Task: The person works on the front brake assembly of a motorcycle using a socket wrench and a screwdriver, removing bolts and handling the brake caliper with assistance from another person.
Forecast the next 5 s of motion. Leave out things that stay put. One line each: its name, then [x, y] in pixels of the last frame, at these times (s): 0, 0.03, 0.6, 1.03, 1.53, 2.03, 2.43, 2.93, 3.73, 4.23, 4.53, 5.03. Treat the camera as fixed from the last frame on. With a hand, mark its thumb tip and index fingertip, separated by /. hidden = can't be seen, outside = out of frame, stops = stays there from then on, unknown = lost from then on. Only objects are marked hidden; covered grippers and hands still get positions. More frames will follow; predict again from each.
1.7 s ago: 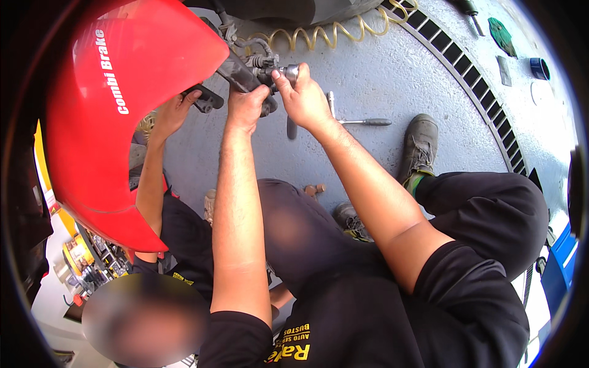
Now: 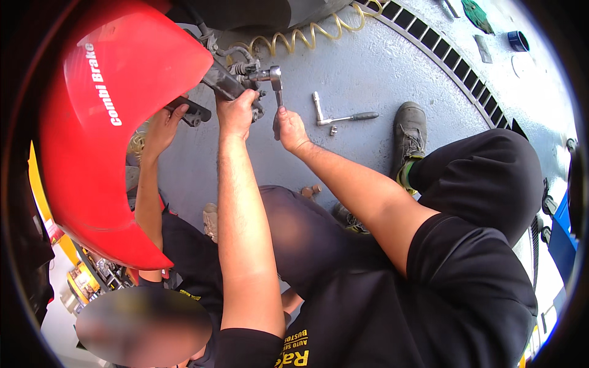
ratchet wrench with blue-grey handle: [279, 101] [281, 99] [278, 124] [275, 131] [289, 102] [282, 96] [279, 99] [284, 105] [276, 129] [323, 128] [346, 167] [350, 155]
motorcycle front fork with brake caliper: [227, 83] [229, 81] [239, 72] [242, 61] [252, 79] [254, 64] [237, 65] [230, 59] [235, 75] [221, 88] [222, 84] [219, 81]
left hand: [254, 92]/[245, 79] [256, 91]/[245, 78] [256, 81]/[233, 66] [261, 76]/[231, 61] [268, 93]/[259, 75] [257, 83]/[244, 70] [254, 81]/[243, 69] [255, 79]/[243, 66] [253, 99]/[252, 80] [247, 108]/[249, 87] [251, 103]/[241, 93] [254, 98]/[239, 96]
right hand: [278, 106]/[277, 127] [280, 106]/[278, 127] [289, 110]/[281, 145] [291, 109]/[284, 146] [276, 113]/[282, 123] [280, 111]/[283, 123] [279, 114]/[282, 127] [280, 124]/[278, 133] [267, 87]/[270, 90] [297, 73]/[294, 83] [303, 138]/[308, 139] [330, 154]/[336, 139]

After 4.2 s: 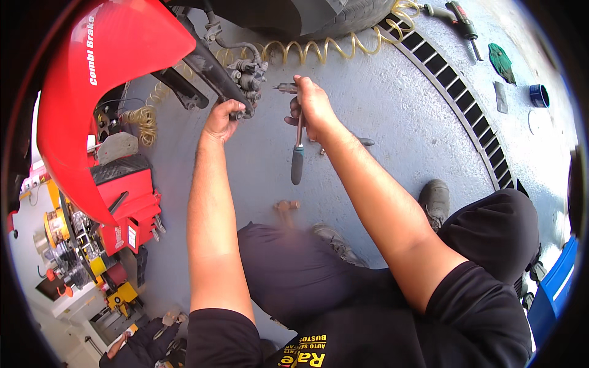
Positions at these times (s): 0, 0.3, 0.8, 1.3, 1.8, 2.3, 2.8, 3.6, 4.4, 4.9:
ratchet wrench with blue-grey handle: [299, 136] [323, 187] [333, 176] [332, 213] stops
motorcycle front fork with brake caliper: [224, 81] [226, 77] [224, 74] [206, 87] [202, 91] [203, 90] [197, 97] [202, 98] [202, 100] [224, 77]
left hand: [242, 105]/[250, 87] [247, 102]/[241, 91] [252, 98]/[240, 93] [236, 119]/[233, 110] [232, 123]/[229, 113] [233, 116]/[228, 106] [224, 124]/[221, 107] [223, 128]/[222, 107] [230, 125]/[226, 107] [243, 109]/[234, 109]
right hand: [296, 82]/[292, 92] [291, 150]/[297, 153] [316, 174]/[327, 161] [298, 120]/[303, 118] [284, 106]/[284, 108] [282, 107]/[282, 110] [282, 106]/[282, 105] [250, 128]/[259, 100] [253, 110]/[263, 90] [227, 115]/[261, 63]

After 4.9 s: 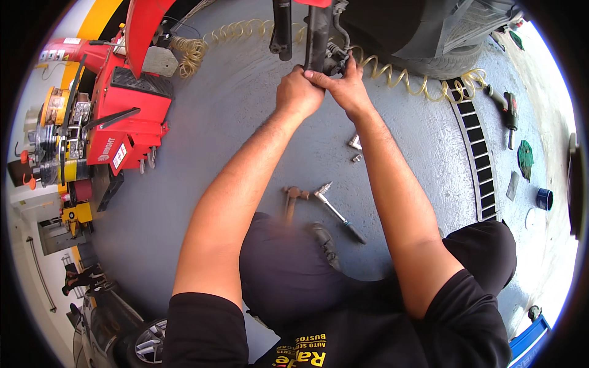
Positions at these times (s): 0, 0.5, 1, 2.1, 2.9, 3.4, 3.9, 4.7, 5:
motorcycle front fork with brake caliper: [319, 46] [318, 50] [320, 60] [315, 72] [315, 69] [307, 63] [309, 68] [310, 68] [308, 76]
left hand: [318, 82]/[308, 79] [334, 91]/[328, 73] [324, 58]/[326, 46] [328, 51]/[334, 53] [319, 51]/[325, 48] [312, 55]/[323, 60] [301, 54]/[320, 62] [302, 53]/[315, 57] [292, 65]/[297, 71]
right hand: [307, 78]/[352, 55] [337, 63]/[341, 44] [337, 64]/[343, 47] [342, 60]/[342, 51] [341, 63]/[342, 52] [363, 116]/[368, 100] [339, 98]/[333, 96] [343, 113]/[344, 117] [368, 136]/[369, 138]

